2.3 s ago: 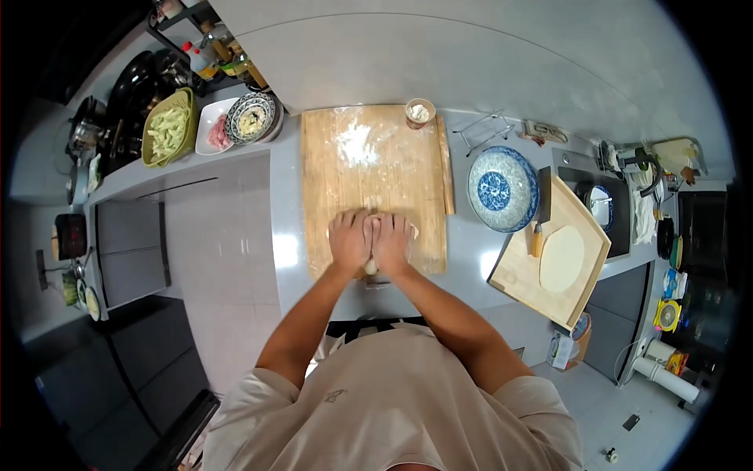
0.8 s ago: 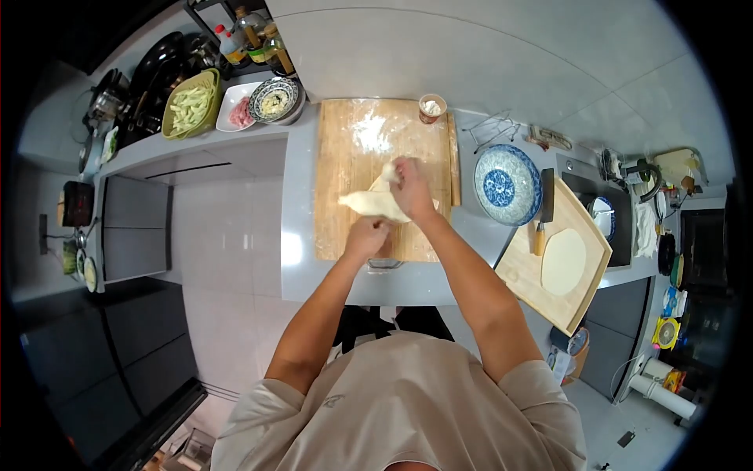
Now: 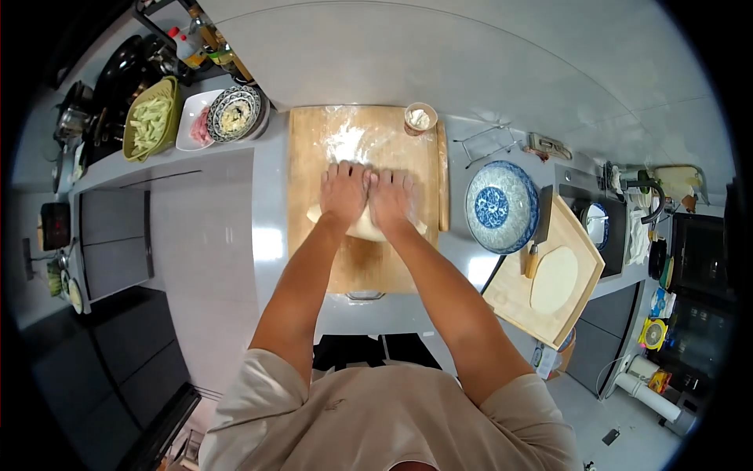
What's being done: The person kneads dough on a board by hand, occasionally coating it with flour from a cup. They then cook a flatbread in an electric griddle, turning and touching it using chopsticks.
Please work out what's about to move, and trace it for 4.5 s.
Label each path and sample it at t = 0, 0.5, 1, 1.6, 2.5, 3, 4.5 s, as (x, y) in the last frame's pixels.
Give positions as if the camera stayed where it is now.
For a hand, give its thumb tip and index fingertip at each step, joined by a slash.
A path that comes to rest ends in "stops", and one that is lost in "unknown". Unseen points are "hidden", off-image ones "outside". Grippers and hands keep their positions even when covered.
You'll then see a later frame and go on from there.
lump of dough: (366, 215) (368, 239) (366, 248) (362, 215) (362, 211) (363, 225) (366, 235)
left hand: (367, 175)/(362, 172) (370, 231)/(357, 216) (360, 242)/(356, 230) (352, 170)/(346, 169) (355, 164)/(348, 166) (360, 202)/(354, 203) (365, 235)/(358, 217)
right hand: (373, 179)/(382, 180) (368, 168)/(368, 155) (370, 244)/(374, 232) (360, 171)/(369, 171) (365, 168)/(374, 170) (368, 203)/(374, 203) (370, 230)/(375, 220)

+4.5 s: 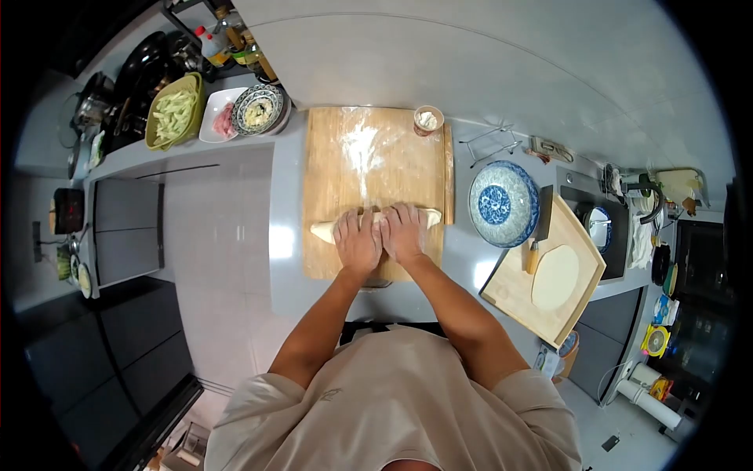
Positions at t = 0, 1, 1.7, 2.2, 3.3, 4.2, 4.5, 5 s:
lump of dough: (376, 224) (375, 196) (367, 236) (365, 229) (368, 228) (371, 235) (371, 246) (368, 251)
left hand: (376, 223)/(370, 207) (351, 201)/(340, 194) (354, 208)/(348, 196) (357, 198)/(348, 189) (363, 209)/(356, 195) (362, 212)/(354, 207) (368, 234)/(359, 222) (357, 230)/(354, 225)
right hand: (380, 219)/(385, 211) (414, 188)/(430, 180) (364, 261)/(361, 250) (364, 196)/(373, 187) (370, 208)/(376, 195) (358, 164)/(358, 152) (368, 196)/(359, 178) (365, 225)/(367, 219)

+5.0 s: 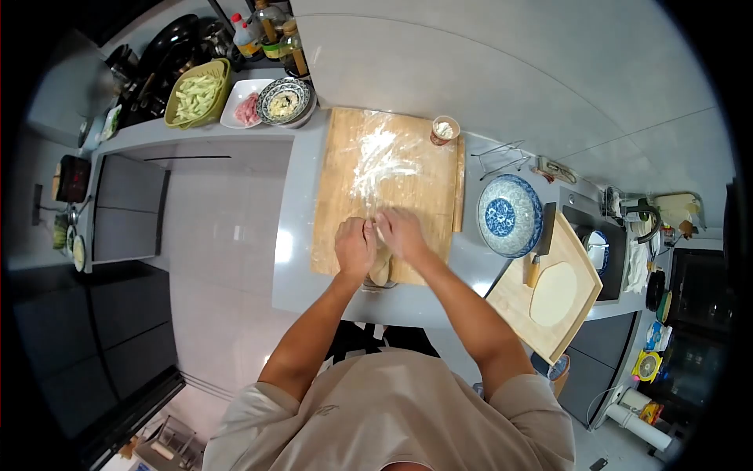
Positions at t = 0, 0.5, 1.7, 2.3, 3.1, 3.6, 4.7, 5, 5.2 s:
lump of dough: (379, 247) (376, 232) (372, 213) (372, 211) (378, 201) (380, 207) (388, 222) (388, 208) (386, 206)
left hand: (370, 225)/(367, 221) (370, 201)/(366, 193) (365, 184)/(359, 182) (363, 168)/(361, 182) (377, 168)/(371, 169) (370, 190)/(354, 199) (389, 207)/(382, 195) (389, 171)/(381, 172) (385, 172)/(381, 180)
right hand: (379, 221)/(380, 217) (375, 205)/(382, 195) (376, 184)/(386, 164) (377, 174)/(382, 180) (382, 169)/(390, 169) (422, 188)/(430, 189) (394, 210)/(402, 202) (395, 170)/(402, 172) (397, 175)/(399, 177)

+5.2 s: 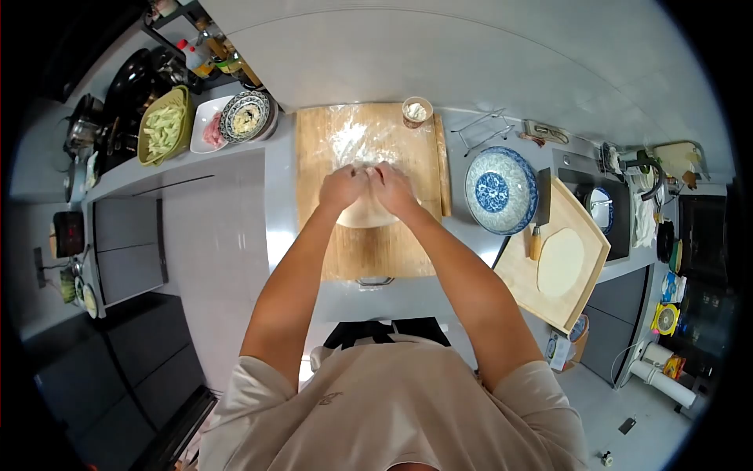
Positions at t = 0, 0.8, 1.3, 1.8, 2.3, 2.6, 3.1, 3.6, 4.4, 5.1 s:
lump of dough: (367, 204) (371, 209) (372, 197) (365, 241) (371, 238) (371, 222) (370, 233) (370, 228) (372, 240) (371, 203)
left hand: (359, 169)/(358, 177) (364, 165)/(357, 164) (355, 187)/(341, 192) (338, 202)/(341, 206) (367, 207)/(363, 199) (361, 175)/(356, 176) (357, 192)/(356, 201) (361, 202)/(357, 193) (368, 222)/(363, 213) (355, 158)/(351, 161)
right hand: (372, 170)/(376, 171) (368, 167)/(377, 165) (404, 178)/(420, 165) (379, 233)/(371, 227) (373, 209)/(380, 201) (369, 175)/(378, 175) (373, 198)/(377, 204) (368, 207)/(375, 199) (375, 218)/(379, 215) (363, 154)/(371, 155)

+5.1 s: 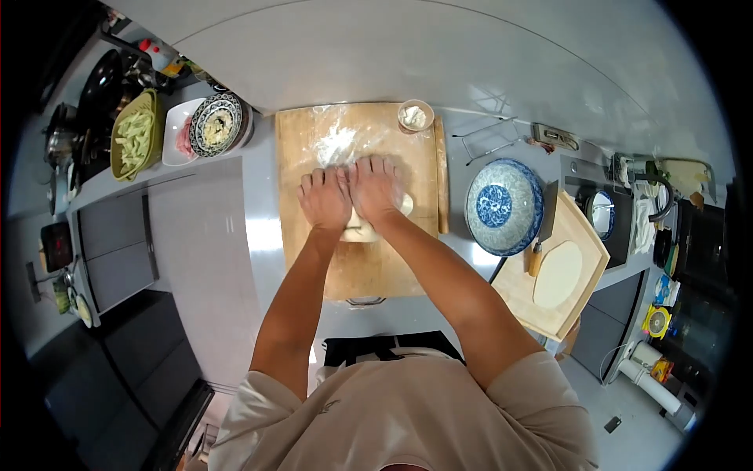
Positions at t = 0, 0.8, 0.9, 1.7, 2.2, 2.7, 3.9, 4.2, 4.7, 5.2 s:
wooden chopsticks: hidden hidden hidden (656, 227) (656, 227) (656, 227) (657, 220) (668, 230) (677, 244) (682, 263)
left hand: (342, 173)/(337, 175) (529, 282)/(533, 272) (549, 299)/(554, 290) (617, 339)/(622, 335) (645, 308)/(648, 304) (654, 265)/(655, 257) (656, 239)/(654, 235) (666, 238)/(662, 238) (675, 248)/(673, 249) (681, 260)/(679, 263)
right hand: (352, 168)/(361, 167) (537, 294)/(538, 286) (555, 310)/(557, 302) (618, 352)/(619, 349) (646, 319)/(647, 317) (661, 276)/(661, 273) (653, 233)/(651, 233) (663, 245)/(661, 246) (676, 257)/(675, 256) (685, 270)/(684, 267)

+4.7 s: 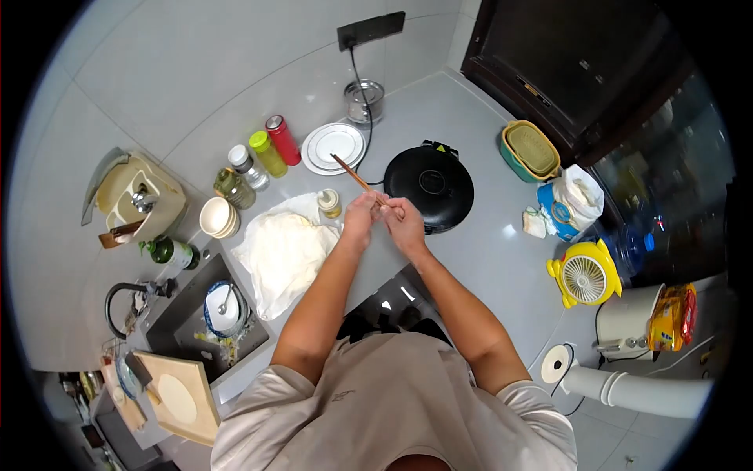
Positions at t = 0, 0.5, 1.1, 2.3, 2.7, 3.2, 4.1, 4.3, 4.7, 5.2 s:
wooden chopsticks: (362, 184) (429, 184) (451, 204) (509, 107) (518, 135) (492, 200) (486, 202) (492, 198) (474, 188) (464, 181)
black electric griddle lid: (429, 186) (429, 186) (429, 186) (457, 109) stops
round half-cooked flatbread: hidden hidden hidden (450, 172) (450, 172) (440, 182) (436, 183) (437, 182) (442, 178) (446, 146)
left hand: (373, 193)/(381, 195) (420, 185)/(431, 189) (409, 228)/(415, 223) (455, 71)/(454, 68) (451, 95)/(454, 79) (416, 195)/(425, 181) (443, 179)/(453, 176) (443, 178)/(454, 175) (407, 176)/(415, 158) (385, 185)/(388, 166)
right hand: (383, 207)/(385, 205) (440, 188)/(435, 185) (456, 205)/(451, 203) (514, 108)/(510, 104) (525, 141)/(520, 137) (496, 200)/(494, 202) (489, 205)/(487, 204) (502, 201)/(499, 200) (485, 188)/(482, 186) (465, 185)/(464, 180)

